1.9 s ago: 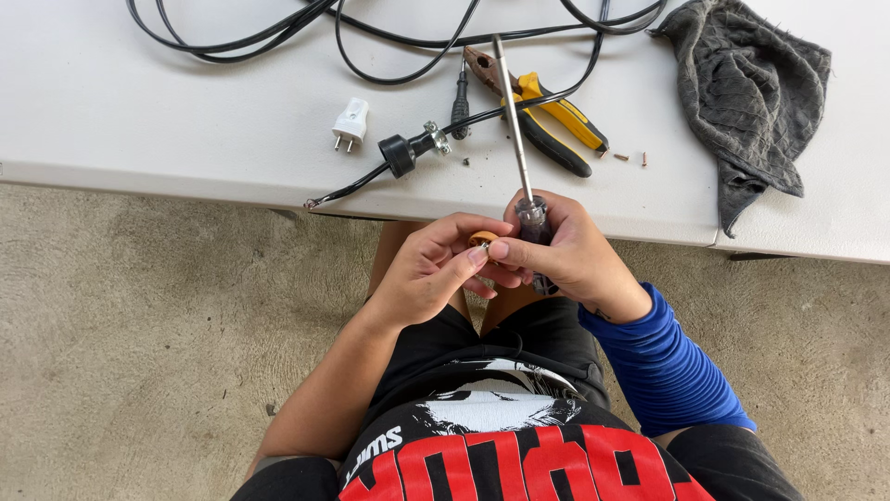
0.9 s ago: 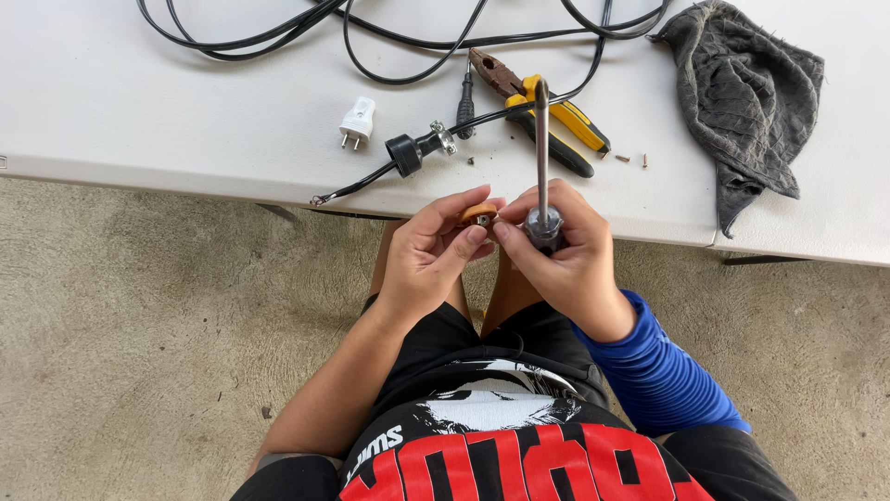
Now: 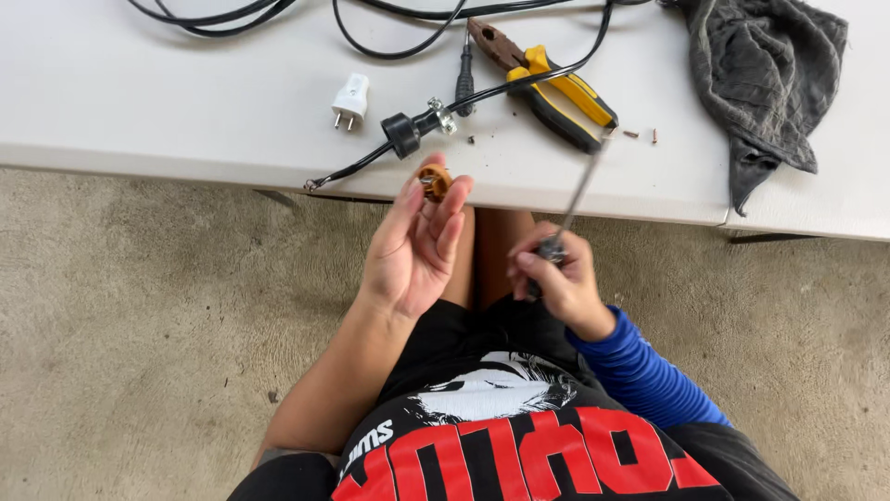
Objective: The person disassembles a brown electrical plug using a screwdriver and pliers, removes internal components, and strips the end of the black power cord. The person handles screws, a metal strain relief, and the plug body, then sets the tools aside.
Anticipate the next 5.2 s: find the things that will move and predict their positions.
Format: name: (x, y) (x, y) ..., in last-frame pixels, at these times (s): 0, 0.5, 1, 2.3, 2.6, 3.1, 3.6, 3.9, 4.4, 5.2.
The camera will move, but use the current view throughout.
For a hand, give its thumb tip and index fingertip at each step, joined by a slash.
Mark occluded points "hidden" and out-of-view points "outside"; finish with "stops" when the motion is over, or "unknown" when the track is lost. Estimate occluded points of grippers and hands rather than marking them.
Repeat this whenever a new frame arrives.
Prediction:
round orange-brown plug insert: (434, 181) (401, 192) (431, 214) (454, 198) (469, 196) (488, 193) (507, 212) (512, 223) (521, 235) (498, 216)
large clear-handled screwdriver: (565, 230) (597, 233) (693, 118) (698, 132) stops
small metal terminal clip: hidden hidden hidden (443, 237) (458, 237) (473, 233) (531, 207) (529, 218) (536, 237) (546, 181)
left hand: (412, 184)/(436, 155) (385, 198)/(399, 168) (424, 220)/(430, 198) (435, 200)/(453, 179) (426, 196)/(467, 174) (435, 209)/(481, 173) (489, 235)/(506, 193) (513, 246)/(523, 207) (522, 257)/(526, 207) (502, 241)/(504, 194)
right hand: (524, 254)/(518, 255) (597, 251)/(604, 227) (693, 132)/(722, 114) (517, 274)/(510, 273) (503, 256)/(498, 252) (483, 241)/(485, 229) (538, 211)/(543, 206) (535, 217)/(540, 213) (535, 247)/(543, 233) (553, 191)/(559, 189)

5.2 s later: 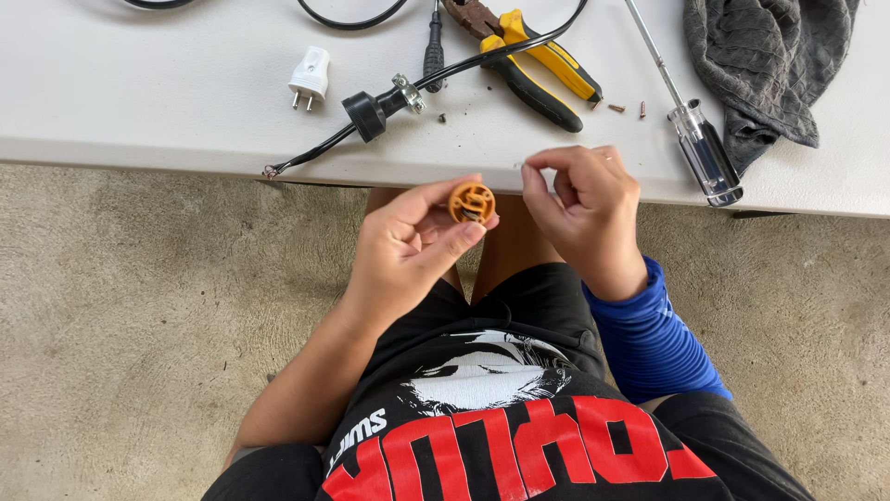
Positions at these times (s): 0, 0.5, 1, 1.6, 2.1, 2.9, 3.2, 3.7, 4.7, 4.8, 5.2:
round orange-brown plug insert: (471, 203) (460, 187) (482, 210) (479, 216) (473, 214) (474, 218) (476, 214) (464, 217) (456, 195) (456, 195) (464, 199)
small metal terminal clip: (519, 164) (521, 137) stops
small metal terminal clip: hidden hidden hidden hidden hidden (486, 218) (488, 214) (540, 141) (536, 130) stops
tiny terminal screw: hidden hidden hidden hidden hidden hidden hidden hidden hidden (547, 156) (558, 132)
left hand: (476, 230)/(478, 179) (460, 213)/(463, 176) (489, 236)/(475, 202) (481, 233)/(463, 212) (472, 215)/(454, 217) (484, 245)/(467, 220) (482, 238)/(471, 220) (457, 229)/(465, 223) (433, 199)/(461, 202) (433, 199)/(461, 202) (436, 202)/(469, 204)
right hand: (532, 173)/(538, 170) (528, 151)/(529, 132) (501, 219)/(502, 202) (502, 225)/(502, 207) (490, 227)/(487, 211) (492, 224)/(500, 213) (492, 223)/(505, 216) (544, 151)/(549, 151) (562, 152)/(573, 152) (551, 153)/(559, 147) (616, 159)/(629, 123)

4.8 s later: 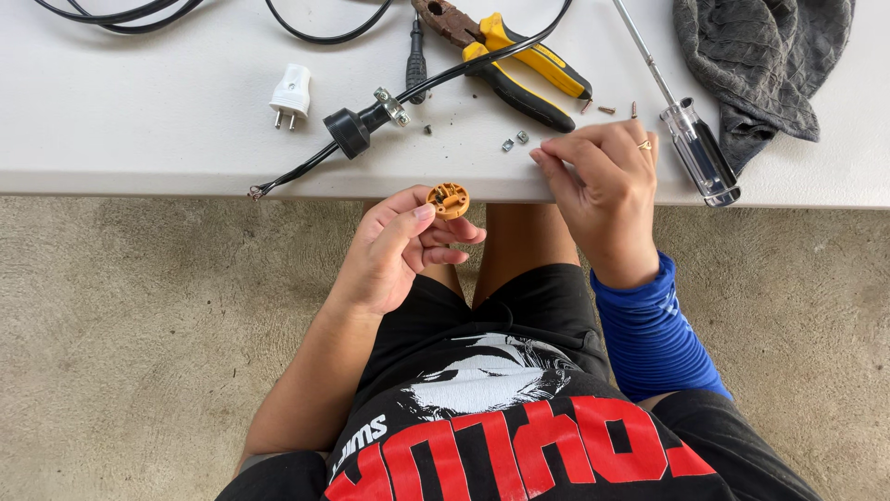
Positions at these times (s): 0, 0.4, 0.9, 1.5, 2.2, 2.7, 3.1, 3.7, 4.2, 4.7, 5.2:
round orange-brown plug insert: (448, 200) (455, 204) (485, 248) (494, 281) (498, 282) (498, 280) (497, 277) (481, 270) (493, 239) (541, 199) (574, 179)
large clear-handled screwdriver: (670, 103) (670, 103) (670, 103) (670, 103) (670, 103) (670, 103) (670, 103) (670, 103) (670, 103) (670, 103) (759, 97)
tiny terminal screw: (535, 160) (544, 141) stops
left hand: (424, 206)/(452, 207) (428, 208)/(461, 208) (468, 264)/(477, 241) (481, 294)/(476, 273) (480, 294)/(477, 279) (493, 298)/(470, 270) (506, 300)/(486, 238) (484, 296)/(486, 240) (489, 235)/(493, 235) (544, 219)/(534, 173) (570, 192)/(578, 160)
right hand: (542, 154)/(549, 148) (607, 159)/(619, 123) (485, 270)/(490, 214) (478, 311)/(494, 242) (481, 317)/(488, 250) (498, 317)/(500, 255) (517, 295)/(493, 257) (490, 293)/(484, 268) (499, 249)/(507, 241) (657, 167)/(674, 174) (723, 154)/(717, 149)

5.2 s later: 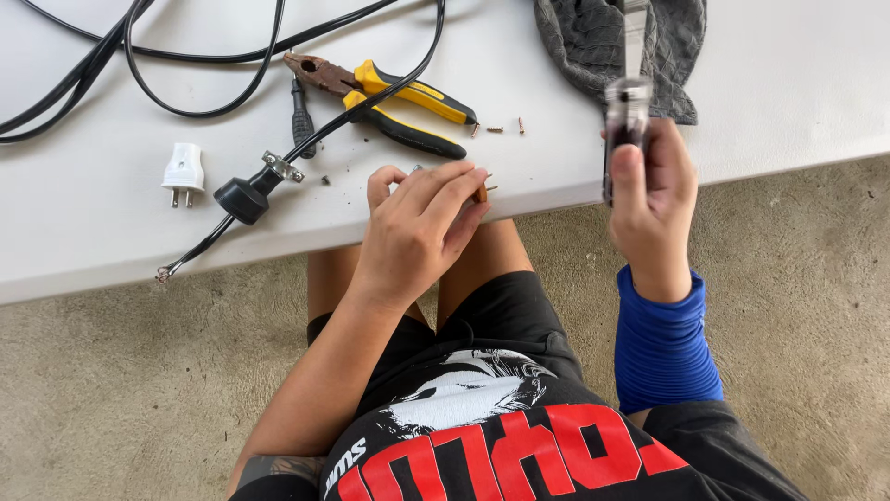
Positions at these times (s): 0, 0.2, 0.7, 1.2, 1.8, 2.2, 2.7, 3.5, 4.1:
round orange-brown plug insert: (480, 192) (480, 196) (481, 197) (476, 198) (469, 200) (448, 252) (387, 206) (299, 138) (320, 265)
large clear-handled screwdriver: (630, 90) (638, 110) (593, 136) (557, 134) (634, 96) (606, 92) (572, 89) stops
yellow and black pliers: (373, 96) (373, 96) (373, 96) (373, 96) (373, 96) (373, 96) (373, 96) (463, 121) (451, 292)
left hand: (481, 204)/(478, 175) (480, 210)/(476, 177) (488, 217)/(478, 181) (485, 206)/(482, 179) (475, 220)/(452, 190) (431, 266)/(443, 228) (339, 210)/(346, 189) (281, 142)/(298, 109) (319, 296)/(317, 246)
right hand: (612, 147)/(613, 140) (572, 172)/(603, 133) (505, 194)/(540, 139) (512, 193)/(555, 141) (588, 151)/(617, 130) (596, 132)/(618, 121) (426, 159)/(442, 134) (491, 156)/(523, 141) (485, 308)/(461, 300)

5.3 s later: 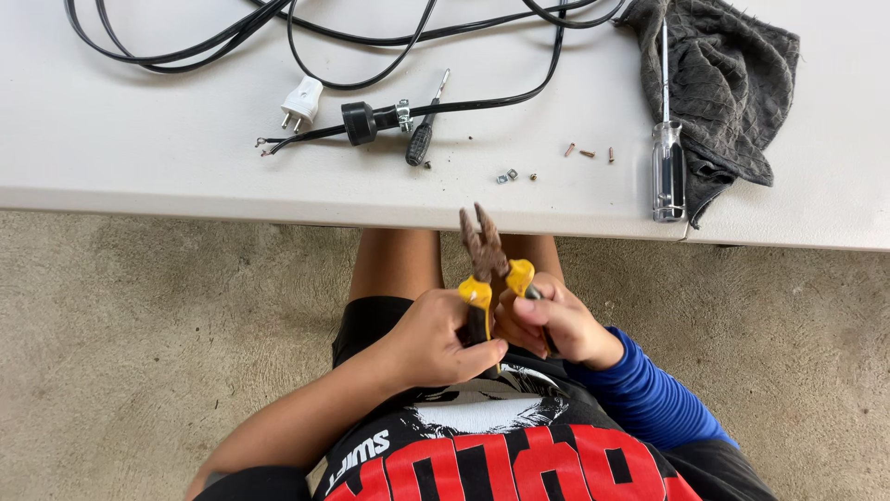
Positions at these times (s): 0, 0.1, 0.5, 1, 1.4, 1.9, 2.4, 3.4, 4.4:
round orange-brown plug insert: hidden hidden hidden (399, 265) (391, 260) (406, 265) (410, 269) (413, 316) (407, 309)
yellow and black pliers: (496, 280) (486, 291) (501, 278) (543, 268) (482, 306) (474, 309) (471, 312) (481, 324) (482, 319)
left hand: (498, 349)/(491, 340) (492, 355)/(490, 336) (492, 334)/(464, 328) (392, 240)/(401, 243) (371, 237)/(405, 248) (388, 252)/(419, 252) (396, 266)/(425, 251) (442, 355)/(425, 304) (440, 348)/(425, 299)
right hand: (519, 302)/(538, 330) (514, 313)/(536, 341) (506, 302)/(519, 332) (542, 294)/(538, 307) (493, 328)/(494, 337) (489, 333)/(457, 328) (486, 338)/(463, 342) (510, 349)/(488, 328) (505, 347)/(482, 321)

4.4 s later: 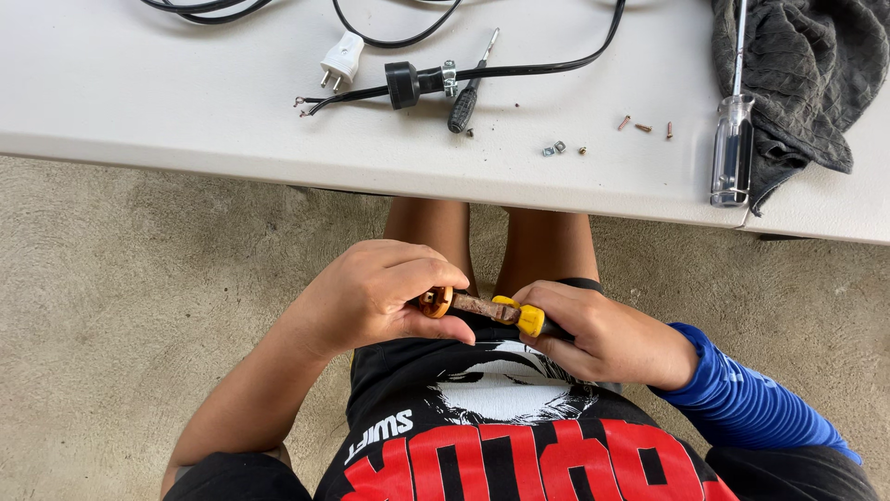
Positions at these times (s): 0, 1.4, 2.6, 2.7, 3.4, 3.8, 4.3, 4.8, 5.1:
round orange-brown plug insert: (437, 299) (470, 394) (463, 425) (463, 426) (462, 284) (465, 242) (470, 231) (454, 187) (424, 191)
yellow and black pliers: (515, 315) (542, 379) (533, 405) (534, 406) (546, 297) (535, 292) (523, 297) (515, 305) (545, 295)
left hand: (470, 343)/(456, 290) (487, 396)/(452, 375) (482, 433)/(448, 406) (483, 435)/(448, 408) (493, 310)/(474, 270) (482, 279)/(495, 223) (460, 222)/(487, 219) (446, 193)/(464, 188) (389, 166)/(448, 188)
right hand: (535, 345)/(512, 315) (561, 396)/(545, 374) (545, 439)/(529, 396) (545, 439)/(529, 396) (549, 330)/(543, 306) (525, 324)/(516, 288) (527, 322)/(499, 317) (529, 322)/(524, 352) (555, 322)/(519, 316)

